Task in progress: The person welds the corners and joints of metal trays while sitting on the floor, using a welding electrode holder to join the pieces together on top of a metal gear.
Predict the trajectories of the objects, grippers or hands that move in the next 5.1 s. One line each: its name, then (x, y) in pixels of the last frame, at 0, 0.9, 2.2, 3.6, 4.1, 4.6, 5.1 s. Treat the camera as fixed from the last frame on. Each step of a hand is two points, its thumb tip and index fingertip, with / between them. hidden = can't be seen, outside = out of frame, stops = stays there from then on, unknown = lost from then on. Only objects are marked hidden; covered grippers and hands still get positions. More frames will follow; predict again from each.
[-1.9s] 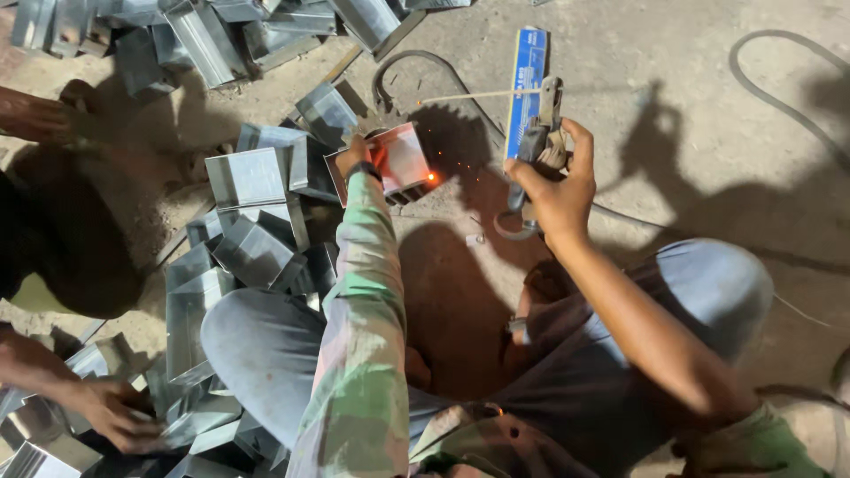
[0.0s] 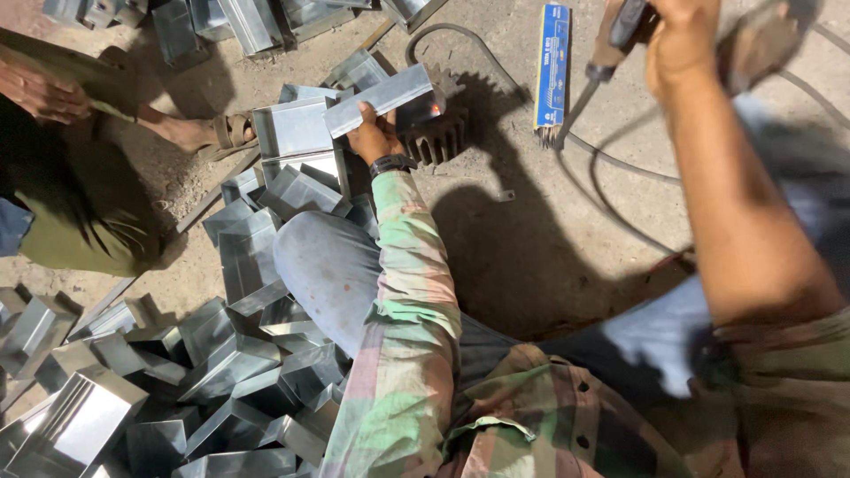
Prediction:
welding electrode holder with rod: hidden (572, 61) (557, 53) (583, 7) (577, 9) (564, 14) (565, 19)
rectangular metal tray: (381, 104) (380, 71) (382, 57) (383, 62) (376, 70) (378, 55) (375, 29)
left hand: (362, 103)/(354, 99) (356, 63)/(364, 71) (328, 134)/(327, 138) (344, 91)/(347, 99) (365, 62)/(362, 57) (364, 47)/(359, 33) (277, 49)/(276, 47)

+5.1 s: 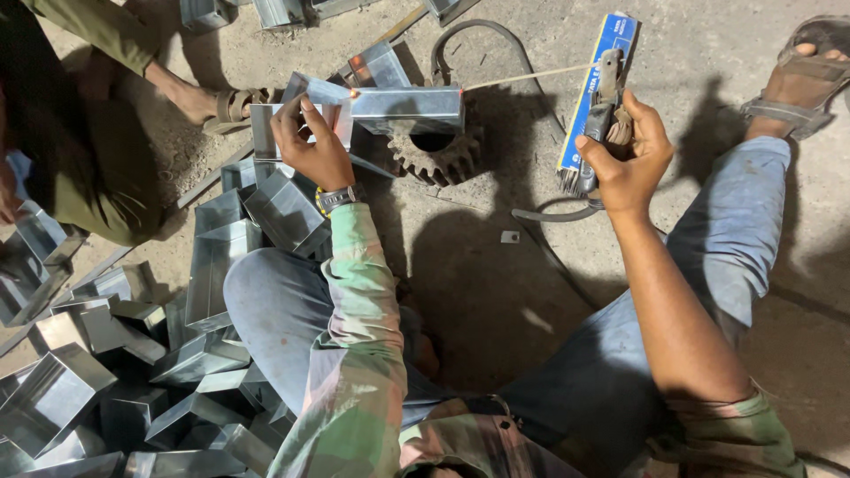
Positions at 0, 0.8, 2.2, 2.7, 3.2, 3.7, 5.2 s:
welding electrode holder with rod: (599, 122) (598, 118) (640, 105) (654, 111) (692, 111) (726, 130) (612, 140)
rectangular metal tray: (406, 110) (406, 110) (408, 142) (405, 143) (406, 144) hidden hidden
rectangular metal tray: (271, 131) (271, 131) (271, 131) (271, 131) (271, 131) (271, 131) (388, 101)
left hand: (304, 101)/(304, 97) (308, 97)/(309, 98) (428, 170)/(422, 156) (390, 121)/(390, 125) (394, 138)/(393, 140) outside (463, 116)/(449, 116)
right hand: (583, 136)/(620, 94) (580, 136)/(616, 92) (622, 121)/(660, 87) (636, 123)/(676, 89) (671, 121)/(715, 95) (707, 138)/(747, 120) (593, 156)/(636, 116)

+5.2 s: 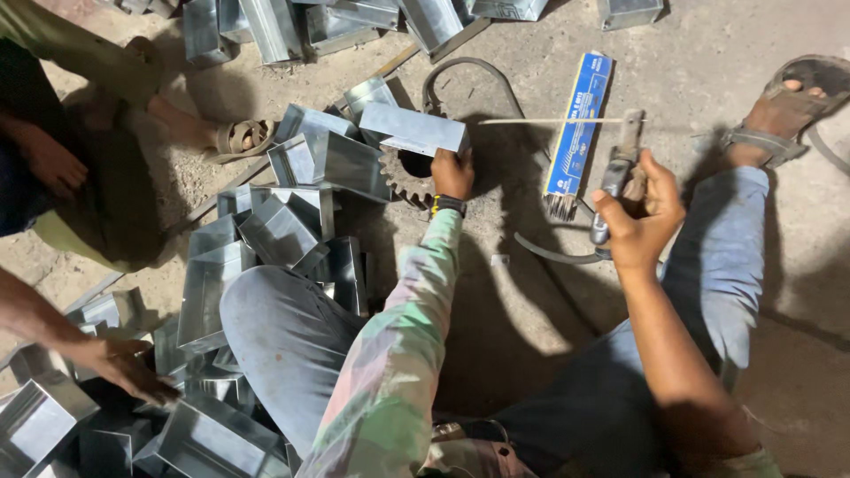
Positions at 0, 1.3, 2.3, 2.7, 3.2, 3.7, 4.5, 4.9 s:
welding electrode holder with rod: (618, 175) (610, 174) (611, 179) (603, 175) (602, 171) (600, 168) (613, 137) (606, 141)
rectangular metal tray: (413, 131) (431, 138) (437, 120) (437, 115) (437, 115) (428, 124) (414, 139) (412, 151)
left hand: (472, 150)/(458, 150) (455, 181)/(445, 156) (430, 161)/(430, 139) (350, 168)/(352, 157) (346, 163)/(347, 157) (349, 162)/(349, 155) (396, 117)/(393, 119) (420, 128)/(418, 125)
right hand: (600, 190)/(639, 155) (589, 191)/(632, 159) (589, 195)/(633, 163) (583, 190)/(626, 157) (580, 190)/(623, 150) (577, 187)/(618, 151) (598, 140)/(629, 111) (592, 148)/(621, 114)

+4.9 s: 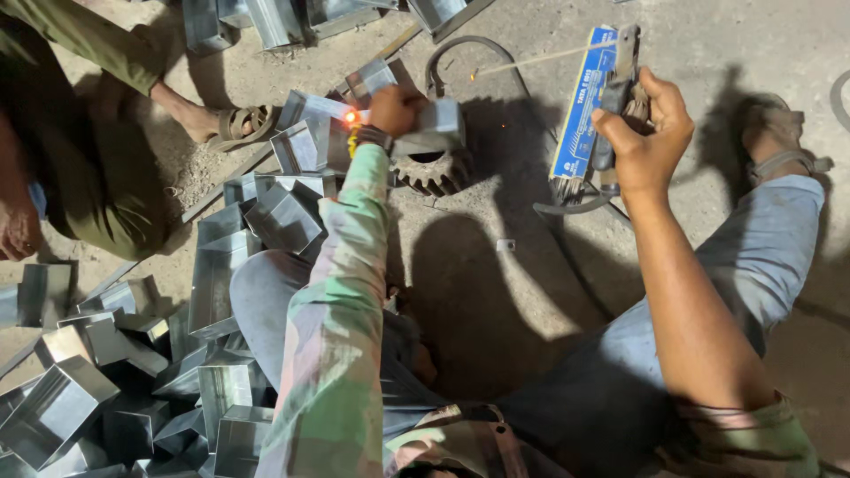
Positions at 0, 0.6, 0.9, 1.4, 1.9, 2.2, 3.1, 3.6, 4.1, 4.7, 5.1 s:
rectangular metal tray: (414, 123) (423, 120) (420, 111) (420, 111) (420, 111) (423, 118) (429, 131) (441, 133) (419, 99) (423, 93) (423, 93)
left hand: (422, 100)/(420, 97) (416, 116)/(415, 114) (368, 87)/(366, 81) (337, 76)/(333, 70) (343, 80)/(340, 75) (358, 62)/(352, 57) (446, 153)/(441, 140) (411, 112)/(414, 99) (412, 111)/(407, 88) (315, 61)/(316, 67) (315, 55)/(315, 62)
right hand: (601, 112)/(633, 74) (587, 124)/(621, 81) (589, 124)/(619, 83) (588, 123)/(617, 80) (584, 125)/(613, 83) (590, 124)/(613, 85) (613, 104)/(647, 67) (614, 106)/(646, 69) (605, 112)/(638, 73) (596, 118)/(628, 78) (597, 119)/(626, 77)

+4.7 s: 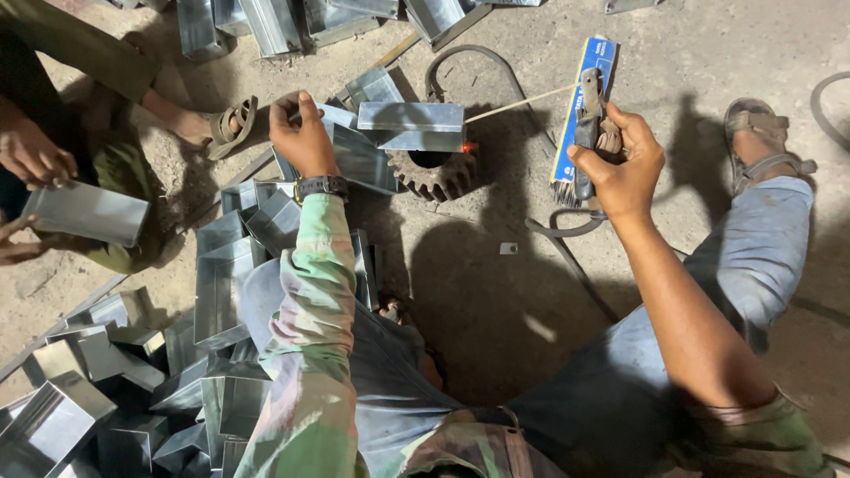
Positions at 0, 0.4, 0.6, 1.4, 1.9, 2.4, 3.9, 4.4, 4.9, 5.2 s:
welding electrode holder with rod: (587, 130) (584, 130) (585, 129) (584, 130) (585, 127) (577, 125) (580, 130) (593, 121) (676, 103) (684, 115)
rectangular metal tray: (410, 126) (410, 126) (410, 126) (399, 129) (390, 116) (407, 136) (413, 124) (416, 119) (410, 159) outside
left hand: (303, 93)/(304, 98) (303, 87)/(303, 94) (304, 87)/(304, 95) (353, 120)/(349, 124) (376, 105)/(370, 105) (406, 116)/(403, 107) (386, 126)/(396, 100) (397, 127)/(397, 101) (393, 170)/(400, 154) (417, 24)/(413, 32)
right hand: (573, 147)/(601, 109) (575, 147)/(599, 109) (577, 149)/(598, 109) (569, 143)/(601, 107) (568, 140)/(601, 106) (564, 142)/(595, 106) (570, 151)/(595, 107) (581, 145)/(612, 106) (655, 113)/(692, 89) (669, 115)/(703, 97)

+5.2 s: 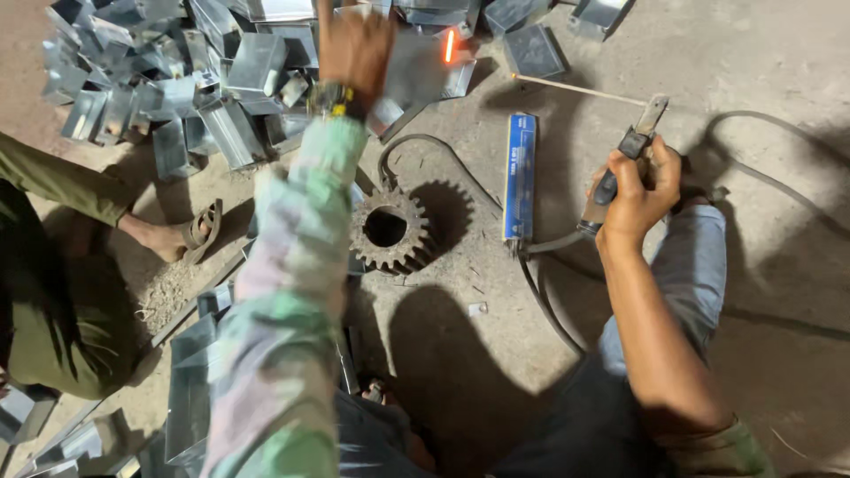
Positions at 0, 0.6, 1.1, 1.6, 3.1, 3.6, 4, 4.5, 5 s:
welding electrode holder with rod: (632, 149) (609, 140) (582, 132) (558, 145) (521, 161) (519, 161) (520, 159) (520, 162) (535, 151)
rectangular metal tray: (417, 66) outside hidden hidden hidden hidden hidden hidden hidden
rectangular metal tray: (260, 292) (260, 292) (234, 293) (321, 195) (372, 162) (372, 162) (372, 162) (372, 162) (374, 171)
left hand: (381, 92)/(379, 99) (315, 249)/(281, 262) (289, 265)/(286, 269) (364, 179)/(354, 177) (235, 171)/(220, 175) (238, 168)/(223, 169) (232, 169)/(227, 168) (257, 168)/(243, 169) (347, 166)/(341, 178)
right hand: (618, 150)/(646, 131) (598, 150)/(625, 127) (573, 147)/(593, 120) (548, 159)/(569, 130) (513, 176)/(533, 141) (511, 178)/(530, 141) (518, 180)/(526, 142) (509, 177)/(526, 143) (517, 168)/(544, 137)

